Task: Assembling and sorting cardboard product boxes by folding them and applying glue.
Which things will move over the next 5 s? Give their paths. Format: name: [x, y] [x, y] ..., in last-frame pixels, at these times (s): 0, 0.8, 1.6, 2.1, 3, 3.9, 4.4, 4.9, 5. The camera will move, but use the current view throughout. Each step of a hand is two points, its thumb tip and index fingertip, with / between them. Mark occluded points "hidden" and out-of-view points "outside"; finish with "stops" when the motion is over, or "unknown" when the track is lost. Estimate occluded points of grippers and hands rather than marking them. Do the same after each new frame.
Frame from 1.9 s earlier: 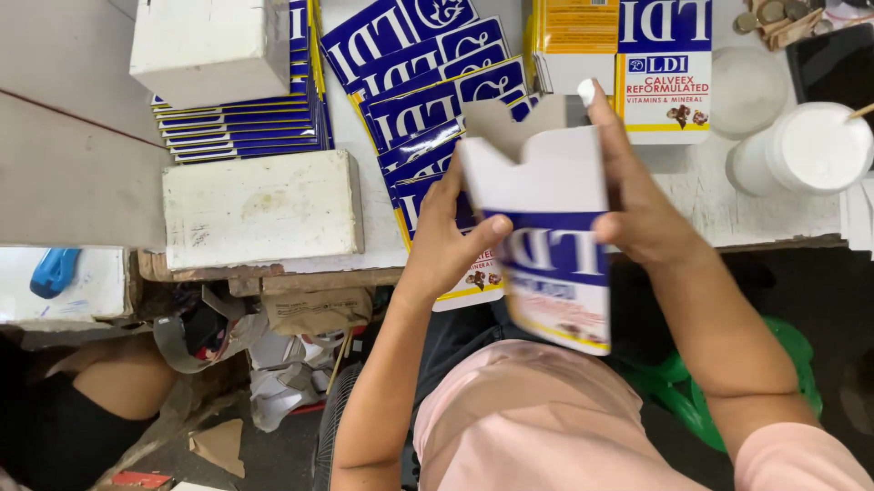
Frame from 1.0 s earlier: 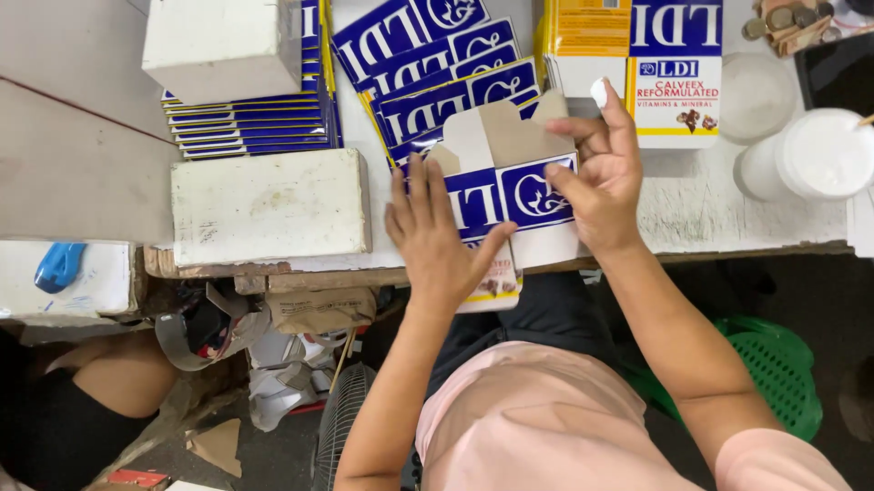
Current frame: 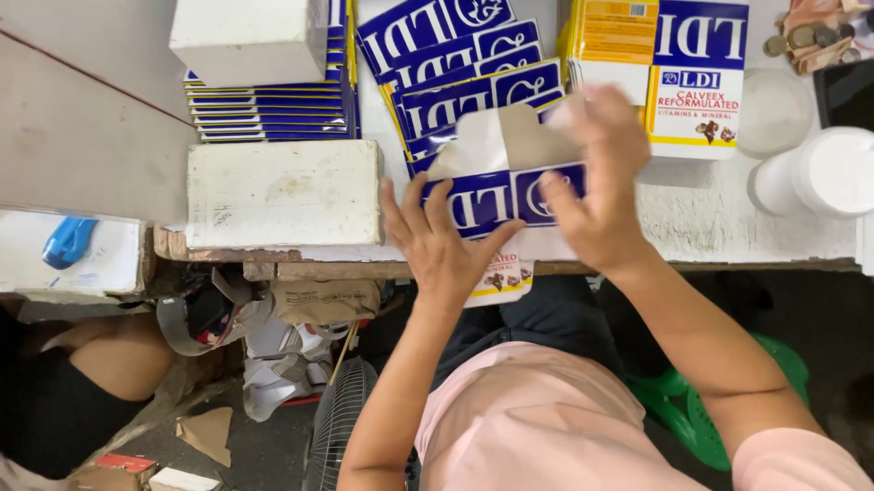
blue, white and yellow LDI carton: [508, 198] [505, 209] [487, 245] [487, 245] hidden hidden hidden hidden hidden
blue, white and yellow LDI carton: [655, 65] [655, 65] [604, 201] [591, 205] [499, 239] [513, 200] [503, 205] [523, 226] [527, 231]
left hand: [516, 221]/[441, 180] [499, 200]/[506, 163] [528, 207]/[487, 153] [487, 197]/[473, 162] [476, 228]/[469, 198] [522, 225]/[447, 170] [519, 223]/[444, 177] [499, 215]/[449, 198] [488, 209]/[465, 189]
right hand: [545, 174]/[565, 108] [567, 126]/[614, 75] [680, 218]/[763, 60] [671, 244]/[620, 150] [547, 197]/[566, 140] [577, 173]/[588, 112] [515, 193]/[502, 153] [594, 175]/[651, 106] [629, 164]/[662, 114]

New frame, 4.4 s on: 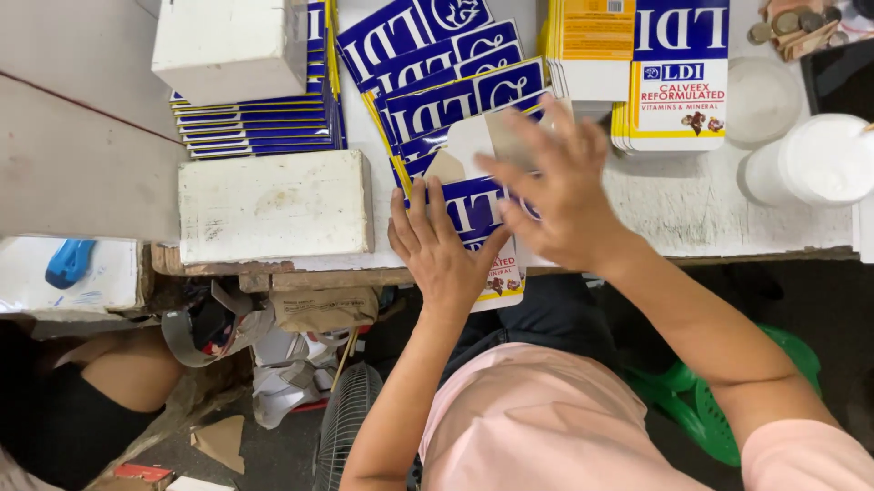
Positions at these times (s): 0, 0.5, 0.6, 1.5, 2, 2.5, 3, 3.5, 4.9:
blue, white and yellow LDI carton: [492, 207] [508, 230] [513, 235] [495, 213] [484, 243] hidden hidden hidden hidden
blue, white and yellow LDI carton: [636, 61] [636, 61] [636, 61] [636, 61] [600, 186] [522, 206] [501, 225] [502, 206] [494, 228]
left hand: [509, 224]/[431, 182] [485, 219]/[434, 204] [472, 213]/[450, 195] [524, 219]/[529, 181] [508, 202]/[489, 165] [457, 199]/[477, 190] [447, 212]/[401, 168] [512, 234]/[434, 179] [426, 177]/[420, 180]
right hand: [501, 196]/[486, 156] [577, 176]/[631, 105] [612, 163]/[645, 111] [673, 50]/outside [703, 175]/[788, 61] [547, 210]/[653, 78] [539, 204]/[586, 105] [570, 154]/[562, 121] [545, 159]/[548, 123]

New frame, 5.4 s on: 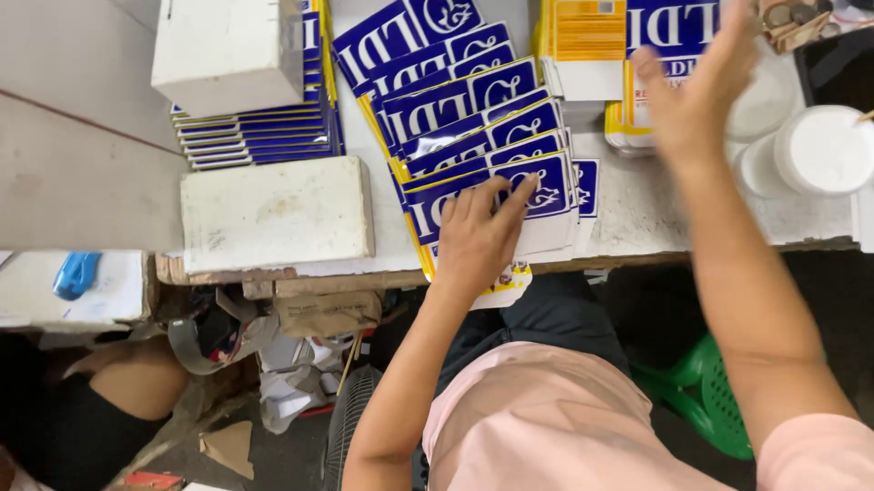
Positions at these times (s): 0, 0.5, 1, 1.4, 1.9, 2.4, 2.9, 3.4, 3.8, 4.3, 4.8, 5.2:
blue, white and yellow LDI carton: [494, 215] [475, 255] [475, 255] [475, 255] [475, 255] hidden hidden hidden hidden hidden hidden hidden
blue, white and yellow LDI carton: [628, 57] [631, 144] [566, 206] [576, 239] [559, 242] [493, 242] [499, 212] [509, 201] [505, 199] [510, 197] [506, 192] [497, 193]
left hand: [519, 212]/[531, 180] [521, 201]/[483, 146] [510, 217]/[479, 151] [498, 210]/[463, 155] [443, 215]/[463, 213] [476, 229]/[477, 210] [516, 234]/[437, 172] [518, 229]/[438, 166] [517, 223]/[436, 166] [518, 224]/[439, 170] [511, 218]/[440, 168] [513, 217]/[439, 171]
right hand: [646, 76]/[737, 12] [726, 128]/[808, 59] [595, 223]/[609, 96] [639, 240]/[596, 103] [606, 225]/[566, 98] [535, 185]/[532, 138] [535, 185]/[593, 98] [741, 181]/[809, 127] [803, 227]/[846, 194] [848, 224]/[861, 204] [590, 156]/[577, 117] [552, 170]/[528, 140]

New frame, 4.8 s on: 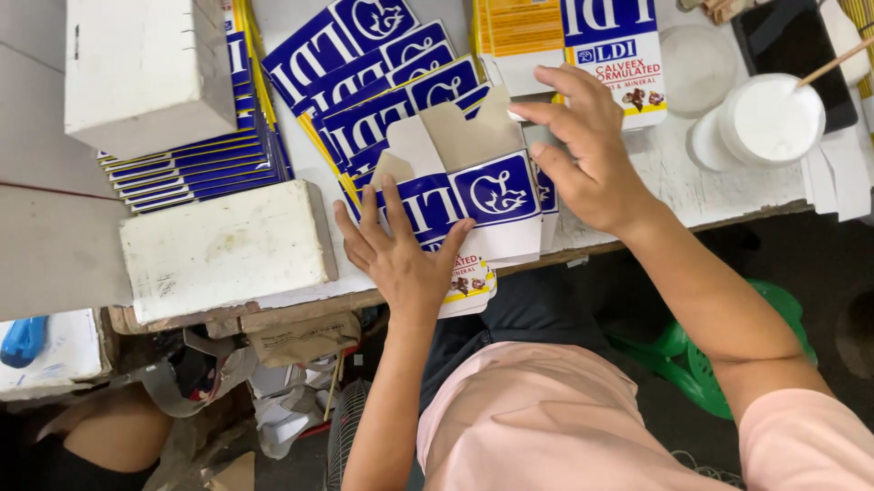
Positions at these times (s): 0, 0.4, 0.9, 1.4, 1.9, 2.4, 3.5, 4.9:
blue, white and yellow LDI carton: [457, 198] [448, 201] [451, 210] [465, 230] [469, 239] [454, 229] [439, 263] hidden
blue, white and yellow LDI carton: [571, 48] [571, 48] [571, 48] [571, 48] [571, 48] [571, 48] [523, 205] [438, 239]
left hand: [469, 221]/[384, 182] [470, 221]/[385, 185] [451, 219]/[377, 202] [415, 219]/[405, 203] [427, 222]/[421, 199] [439, 209]/[386, 189] [473, 220]/[406, 159] [410, 245]/[401, 210]
right hand: [536, 152]/[516, 113] [499, 172]/[469, 144] [487, 172]/[526, 77] [541, 137]/[566, 81] [531, 145]/[563, 87] [489, 145]/[500, 103] [565, 231]/[582, 55] [476, 178]/[492, 125]

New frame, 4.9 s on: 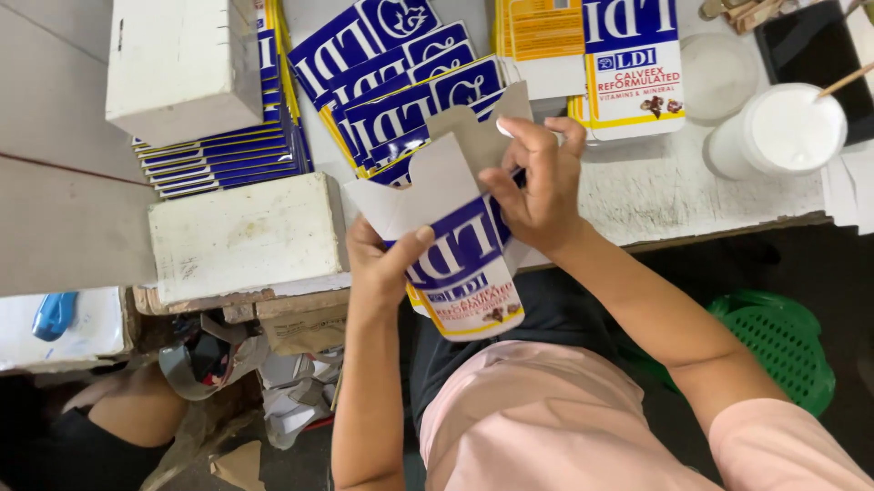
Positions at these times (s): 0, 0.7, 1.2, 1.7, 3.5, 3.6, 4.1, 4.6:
blue, white and yellow LDI carton: [451, 225] [462, 195] [457, 194] [448, 196] [432, 214] [414, 243] [414, 243] hidden
blue, white and yellow LDI carton: [590, 55] [590, 55] [590, 55] [590, 55] hidden hidden [512, 271] [453, 245]
left hand: [423, 229]/[416, 195] [470, 211]/[400, 160] [475, 211]/[397, 170] [474, 209]/[395, 173] [460, 206]/[487, 166] [478, 204]/[445, 156] [445, 196]/[441, 194] [427, 236]/[417, 200]
right hand: [493, 165]/[512, 113] [471, 178]/[535, 83] [526, 151]/[569, 59] [513, 147]/[498, 102] unknown

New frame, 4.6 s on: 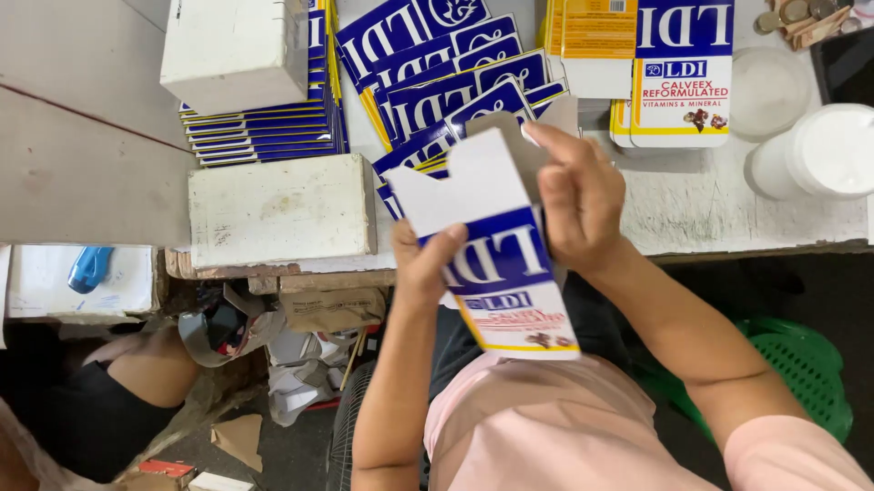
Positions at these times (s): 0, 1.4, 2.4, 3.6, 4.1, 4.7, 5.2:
blue, white and yellow LDI carton: [489, 239] [492, 196] [494, 206] [484, 219] [484, 219] hidden hidden
blue, white and yellow LDI carton: [639, 60] [639, 60] [639, 60] hidden [566, 240] [480, 213] [502, 201]
left hand: [459, 230]/[452, 195] [497, 208]/[424, 167] [429, 169]/[420, 182] [517, 188]/[507, 148] [532, 204]/[479, 146] [462, 198]/[456, 178] [518, 217]/[432, 161]
right hand: [555, 166]/[545, 122] [492, 175]/[472, 134] [532, 141]/[525, 107] unknown

